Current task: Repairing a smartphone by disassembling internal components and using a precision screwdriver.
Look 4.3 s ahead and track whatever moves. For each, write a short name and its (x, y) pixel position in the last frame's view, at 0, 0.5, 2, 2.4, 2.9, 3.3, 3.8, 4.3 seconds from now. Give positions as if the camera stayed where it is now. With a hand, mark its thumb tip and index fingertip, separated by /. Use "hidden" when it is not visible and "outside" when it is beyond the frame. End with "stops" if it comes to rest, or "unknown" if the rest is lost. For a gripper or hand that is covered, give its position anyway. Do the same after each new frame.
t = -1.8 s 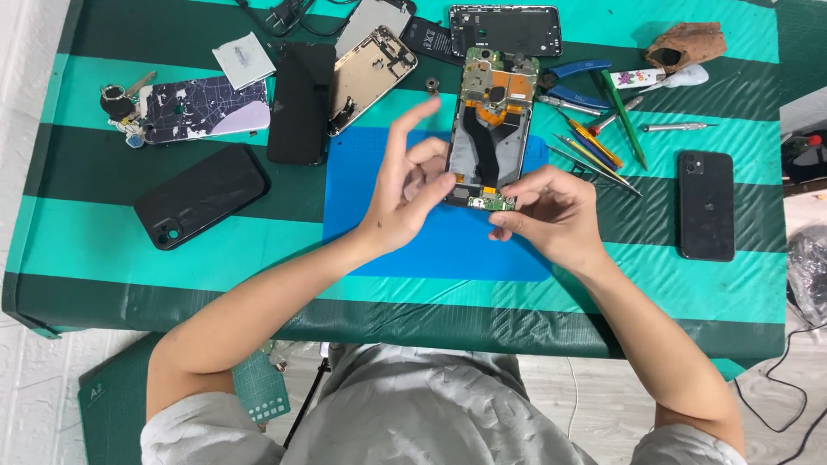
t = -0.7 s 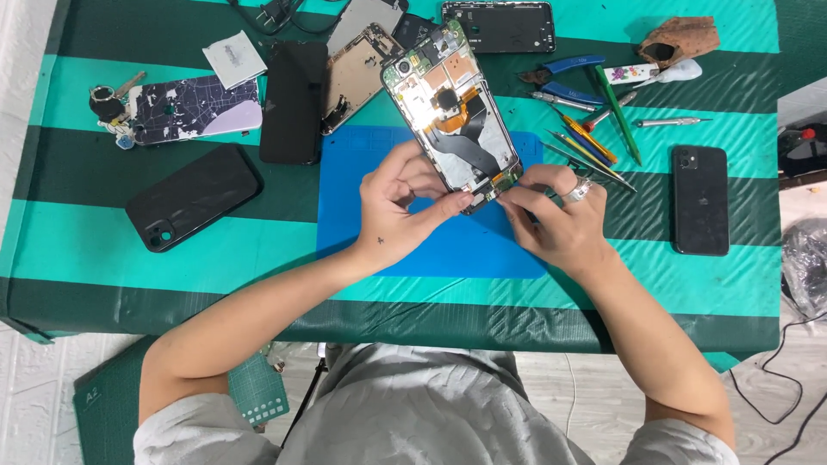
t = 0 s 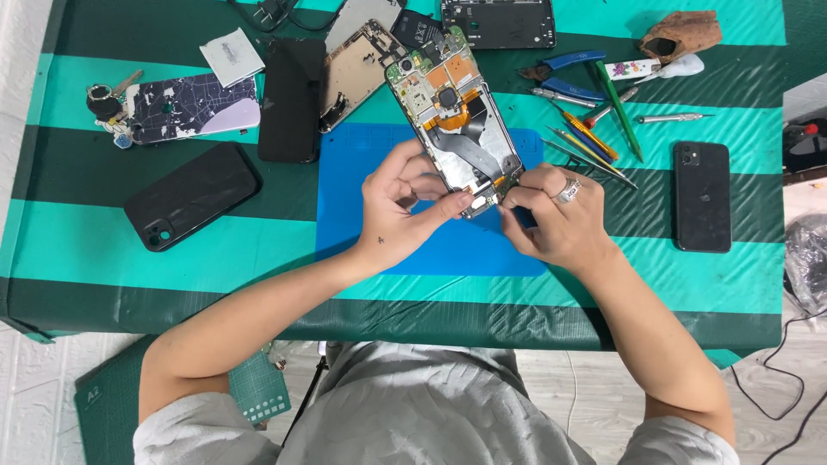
opened smartphone with exposed circuit board: (454, 123) (447, 117) (455, 122) (454, 120) (442, 106) (464, 126) (462, 141) (457, 180)
left hand: (467, 198)/(447, 146) (461, 191)/(438, 140) (435, 157)/(438, 130) (435, 157)/(436, 129) (440, 159)/(429, 119) (450, 176)/(449, 137) (427, 165)/(453, 131) (422, 169)/(450, 166)
right hand: (504, 203)/(507, 203) (501, 205)/(506, 209) (499, 220)/(516, 203) (505, 216)/(521, 199) (533, 165)/(538, 157) (573, 148)/(567, 133) (575, 141)/(568, 122) (594, 119)/(587, 110)

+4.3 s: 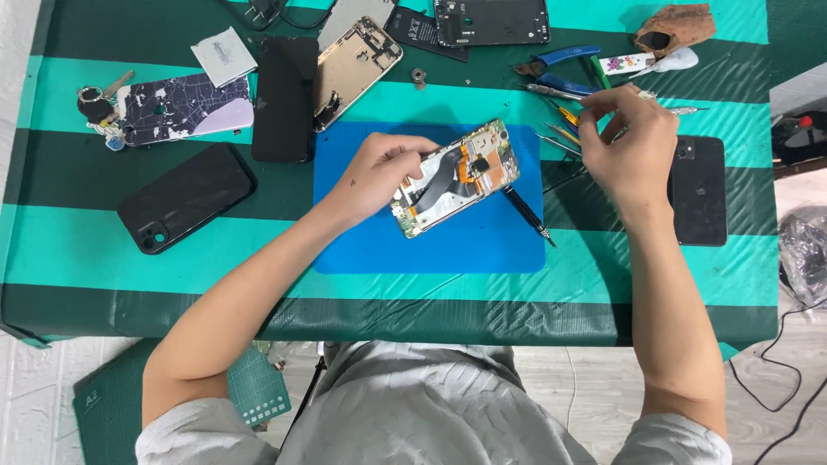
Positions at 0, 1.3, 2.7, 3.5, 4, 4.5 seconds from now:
opened smartphone with exposed circuit board: (452, 178) (430, 204) (448, 196) (463, 201) (444, 200) (438, 201)
black precision screwdriver: (526, 212) (544, 160) (535, 154) (534, 149) (558, 128) (589, 106)
left hand: (417, 168)/(445, 164) (421, 237)/(432, 176) (430, 231)/(454, 163) (429, 231)/(461, 167) (420, 240)/(446, 169) (421, 241)/(444, 165)
right hand: (589, 115)/(581, 106) (539, 154)/(558, 118) (525, 173)/(534, 118) (521, 171)/(529, 112) (546, 134)/(576, 89) (587, 100)/(608, 68)

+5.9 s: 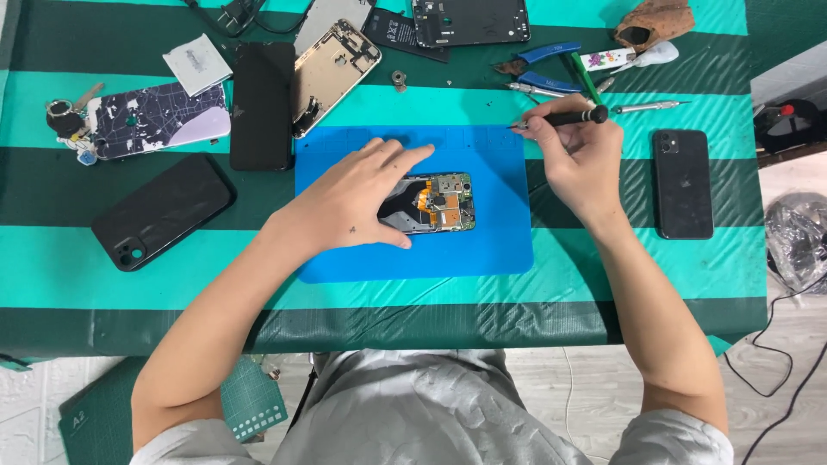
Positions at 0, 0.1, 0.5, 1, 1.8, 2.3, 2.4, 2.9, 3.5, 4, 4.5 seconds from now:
black precision screwdriver: (563, 119) (557, 122) (561, 118) (538, 130) (537, 133) (534, 134) (532, 133) (528, 136) (528, 137) (535, 127) (544, 119)
left hand: (403, 246)/(430, 148) (411, 232)/(429, 145) (324, 89)/(332, 67) (336, 97)/(340, 76) (405, 143)/(406, 135) (440, 240)/(453, 162) (440, 241)/(453, 163) (441, 239)/(450, 168) (441, 239)/(450, 172) (440, 241)/(452, 164) (440, 242)/(452, 166)
right hand: (534, 116)/(531, 115) (530, 119)/(527, 115) (529, 118)/(527, 125) (510, 134)/(507, 139) (507, 138)/(506, 136) (502, 138)/(503, 133) (502, 136)/(502, 133) (498, 137)/(498, 134) (497, 137)/(497, 135) (506, 128)/(505, 128) (522, 120)/(517, 129)

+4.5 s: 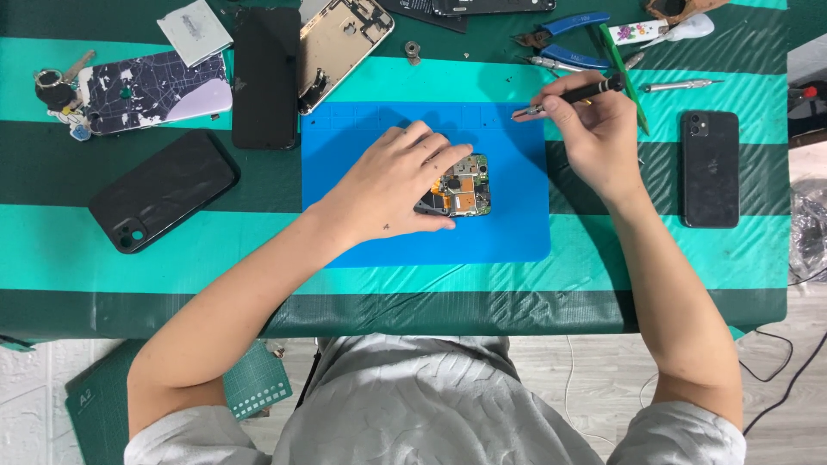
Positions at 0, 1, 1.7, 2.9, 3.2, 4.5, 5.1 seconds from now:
black precision screwdriver: (571, 97) (547, 125) (539, 145) (541, 143) (549, 134) (537, 142) (554, 133)
left hand: (453, 227)/(468, 146) (474, 180)/(477, 164) (480, 182)/(483, 187) (476, 180)/(482, 186) (455, 151)/(465, 154) (443, 205)/(447, 208) (438, 204)/(455, 207)
right hand: (548, 97)/(541, 108) (539, 121)/(523, 125) (536, 143)/(521, 145) (537, 141)/(520, 143) (537, 132)/(523, 134) (508, 147)/(503, 147) (529, 133)/(522, 136)

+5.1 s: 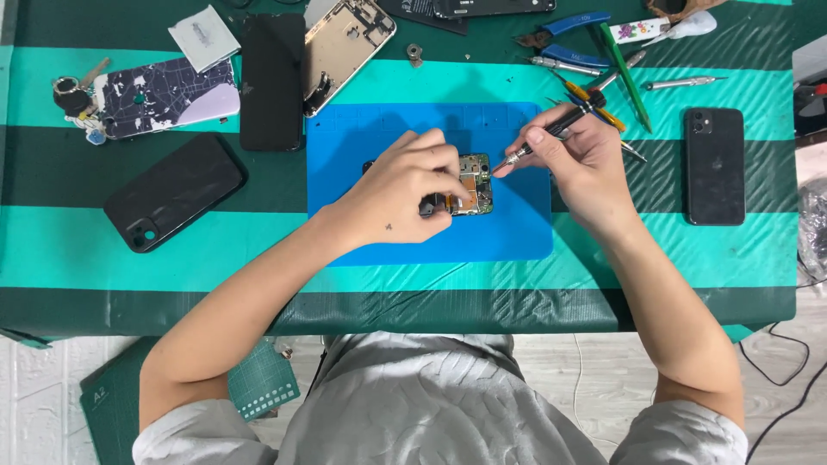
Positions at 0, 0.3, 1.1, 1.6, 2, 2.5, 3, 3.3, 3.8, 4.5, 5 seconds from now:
black precision screwdriver: (553, 129) (568, 127) (551, 176) (547, 183) (548, 182) (547, 182) (544, 183) (549, 182) (545, 180) (493, 166) (489, 124)
left hand: (440, 200)/(456, 204) (434, 180)/(466, 169) (459, 158)/(469, 144) (457, 162)/(469, 150) (461, 164)/(471, 152) (461, 165)/(471, 152) (462, 165)/(471, 151) (468, 176)/(474, 157) (469, 183)/(473, 170) (407, 185)/(410, 183) (394, 161)/(394, 154)
right hand: (528, 129)/(522, 133) (549, 121)/(540, 127) (513, 181)/(524, 172) (511, 187)/(521, 180) (510, 187)/(522, 180) (509, 184)/(522, 179) (508, 184)/(520, 179) (519, 185)/(526, 176) (526, 189)/(525, 176) (463, 178)/(459, 165) (473, 138)/(471, 88)

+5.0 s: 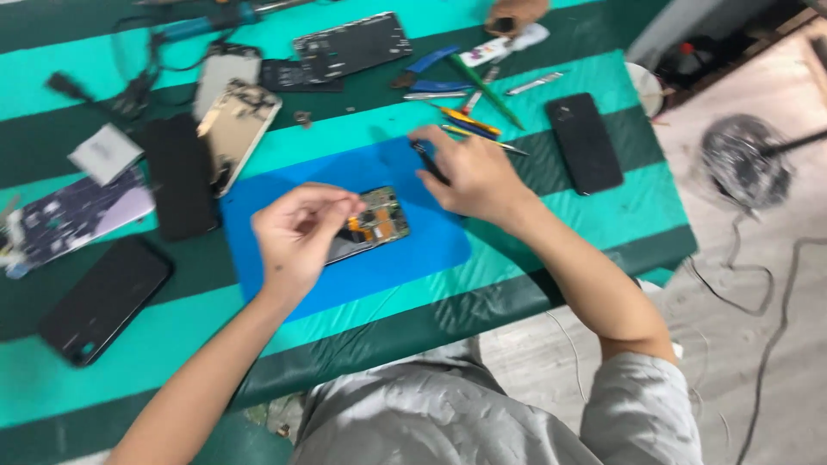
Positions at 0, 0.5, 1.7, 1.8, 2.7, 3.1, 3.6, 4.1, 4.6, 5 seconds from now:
black precision screwdriver: (430, 163) hidden (465, 179) stops
left hand: (349, 202)/(348, 196) (422, 201)/(420, 196) (437, 237)/(433, 237) (437, 240)/(433, 243) (436, 246)/(433, 253) (431, 226)/(430, 238) (430, 225)/(431, 239) (430, 226)/(432, 245) (434, 232)/(431, 248) (435, 232)/(431, 248)
right hand: (422, 176)/(414, 134) (447, 186)/(445, 175) (438, 248)/(437, 242) (438, 250)/(438, 244) (437, 252)/(442, 248) (436, 234)/(440, 239) (435, 236)/(441, 241) (436, 240)/(439, 241) stops

